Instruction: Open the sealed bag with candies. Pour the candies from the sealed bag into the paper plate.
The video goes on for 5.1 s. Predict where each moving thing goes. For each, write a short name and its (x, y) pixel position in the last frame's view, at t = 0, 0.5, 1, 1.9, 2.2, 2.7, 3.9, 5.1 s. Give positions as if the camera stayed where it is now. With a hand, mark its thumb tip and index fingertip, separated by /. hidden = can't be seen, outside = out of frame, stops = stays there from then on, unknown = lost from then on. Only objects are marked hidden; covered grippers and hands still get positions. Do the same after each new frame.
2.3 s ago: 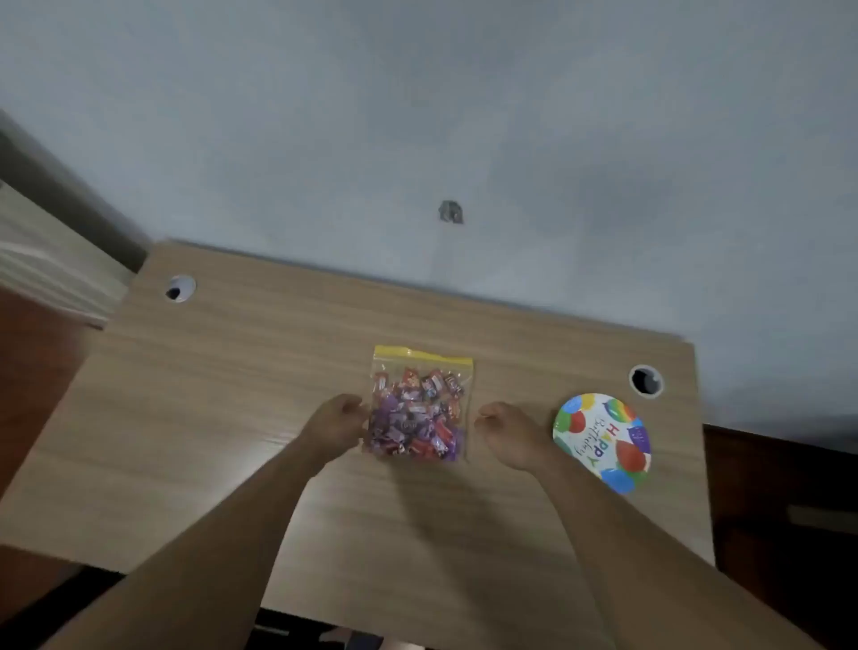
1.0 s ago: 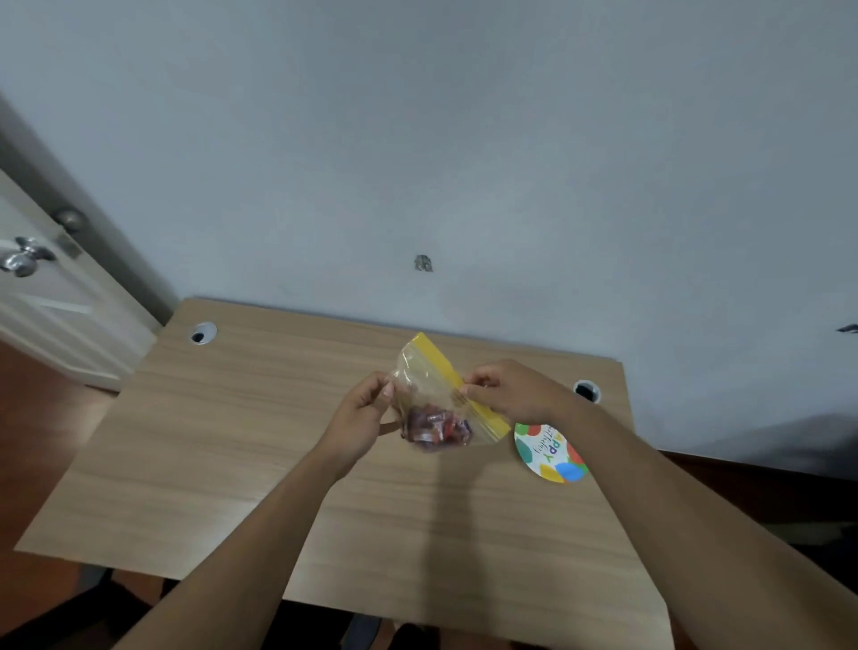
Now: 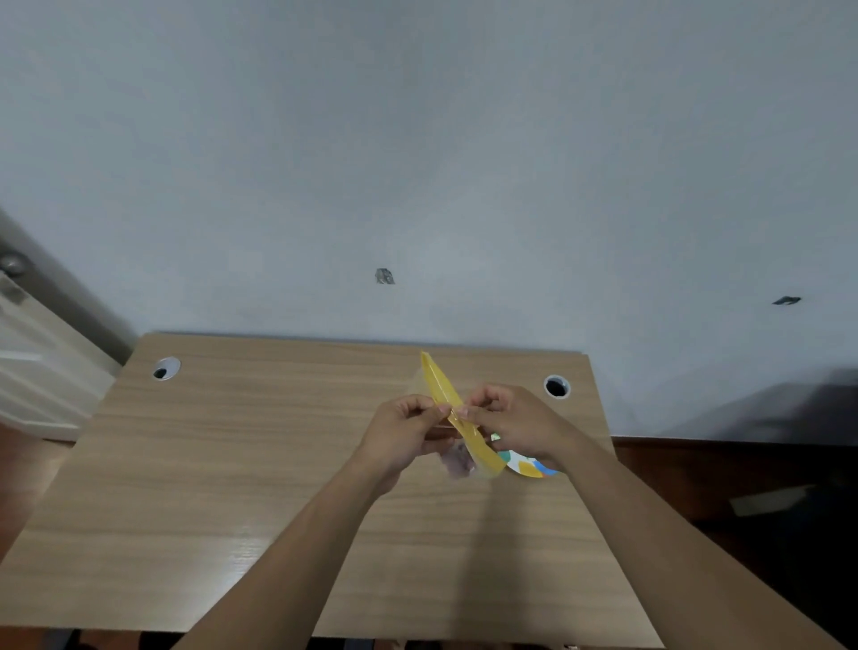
clear zip bag with yellow seal: (453, 426) (463, 425) (484, 400) (547, 421) (551, 426) (543, 465) (543, 483) (548, 483)
pile of wrapped candies: (457, 458) (461, 460) (480, 400) (536, 452) (545, 462) (538, 502) (531, 494) (528, 432)
left hand: (446, 407)/(447, 418) (449, 410)/(456, 424) (431, 421)/(439, 431) (521, 407)/(536, 428) (522, 404)/(535, 427) (523, 430)/(526, 461) (528, 452)/(536, 475) (547, 483)/(549, 484)
right hand: (461, 412)/(467, 418) (478, 405)/(484, 413) (540, 375)/(541, 383) (614, 351)/(584, 376) (615, 388)/(563, 407) (557, 447)/(549, 446) (558, 466)/(555, 484) (561, 479)/(561, 486)

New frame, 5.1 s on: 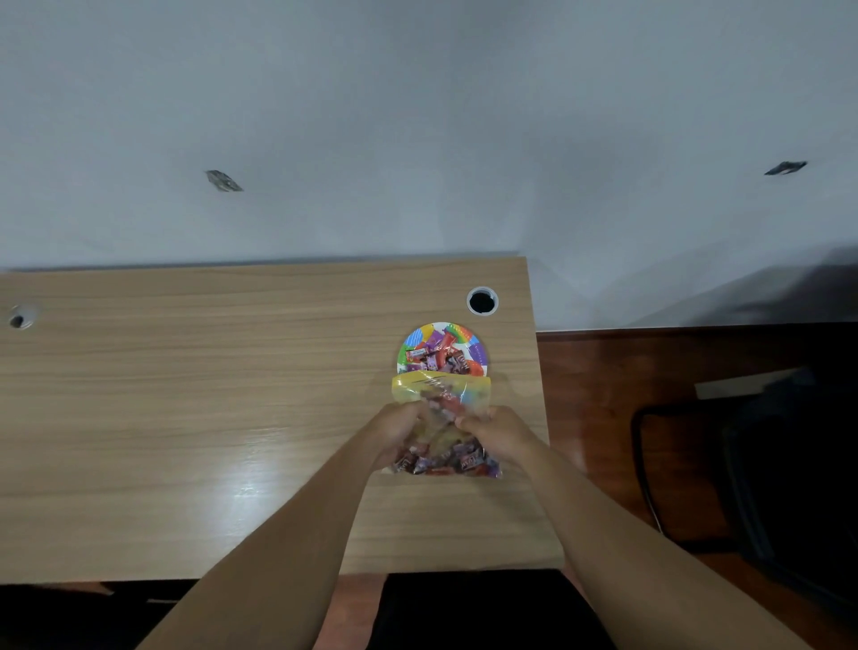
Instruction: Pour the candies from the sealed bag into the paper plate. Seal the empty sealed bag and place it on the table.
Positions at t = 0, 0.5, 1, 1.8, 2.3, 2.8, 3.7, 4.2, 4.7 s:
clear zip bag with yellow seal: (442, 425) (442, 427) (445, 428) (448, 423) (428, 395) (371, 364) (265, 351) (222, 390) (186, 390)
left hand: (435, 429)/(440, 428) (427, 426)/(428, 427) (432, 423)/(430, 418) (434, 416)/(432, 414) (384, 367)/(402, 379) (323, 351)/(330, 348) (206, 320)/(223, 333) (186, 337)/(190, 335) (148, 348)/(153, 353)
right hand: (456, 420)/(460, 425) (465, 421)/(466, 421) (463, 422)/(462, 426) (469, 416)/(461, 406) (457, 371)/(454, 377) (407, 360)/(407, 355) (295, 346)/(336, 287) (189, 344)/(214, 348) (143, 363)/(175, 361)

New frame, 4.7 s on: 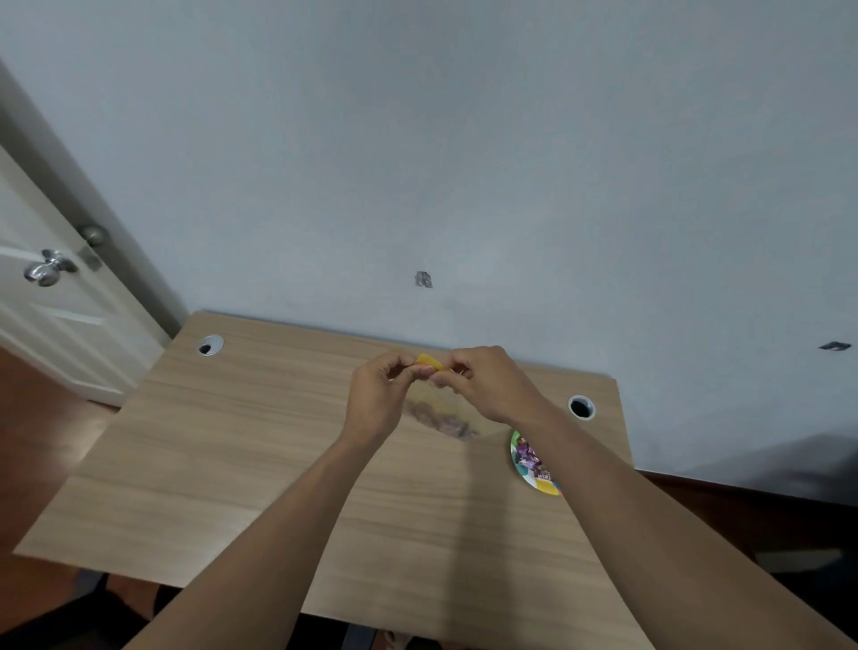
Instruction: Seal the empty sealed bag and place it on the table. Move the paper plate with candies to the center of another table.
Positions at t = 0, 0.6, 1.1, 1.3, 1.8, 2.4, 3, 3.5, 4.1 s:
clear zip bag with yellow seal: (445, 402) (441, 406) (430, 404) (424, 399) (415, 390) (421, 441) (410, 459) (406, 448) (407, 451)
left hand: (427, 369)/(428, 373) (411, 370)/(416, 372) (408, 359)/(400, 369) (398, 352)/(388, 363) (368, 351)/(366, 364) (366, 410)/(361, 421) (360, 426)/(356, 413) (451, 433)/(454, 426) (521, 450)/(516, 447)
right hand: (432, 376)/(440, 381) (424, 371)/(428, 373) (426, 374)/(438, 377) (431, 373)/(443, 376) (449, 387)/(466, 392) (456, 437)/(479, 451) (477, 453)/(472, 464) (582, 459)/(578, 463) (595, 465)/(591, 467)

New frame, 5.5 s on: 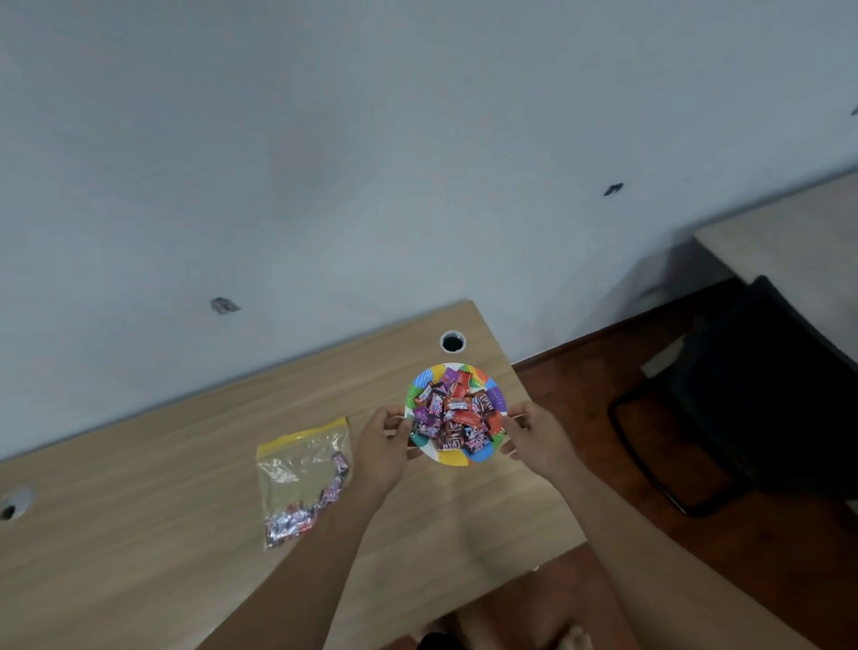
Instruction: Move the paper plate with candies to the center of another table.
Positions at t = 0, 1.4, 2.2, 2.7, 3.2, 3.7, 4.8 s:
colorful birthday paper plate: (456, 414) outside outside outside outside outside outside
pile of wrapped candies: (456, 413) outside outside outside outside outside outside
left hand: (406, 422)/(408, 421) outside outside outside outside outside outside
right hand: (499, 418)/(503, 421) outside outside outside outside outside outside

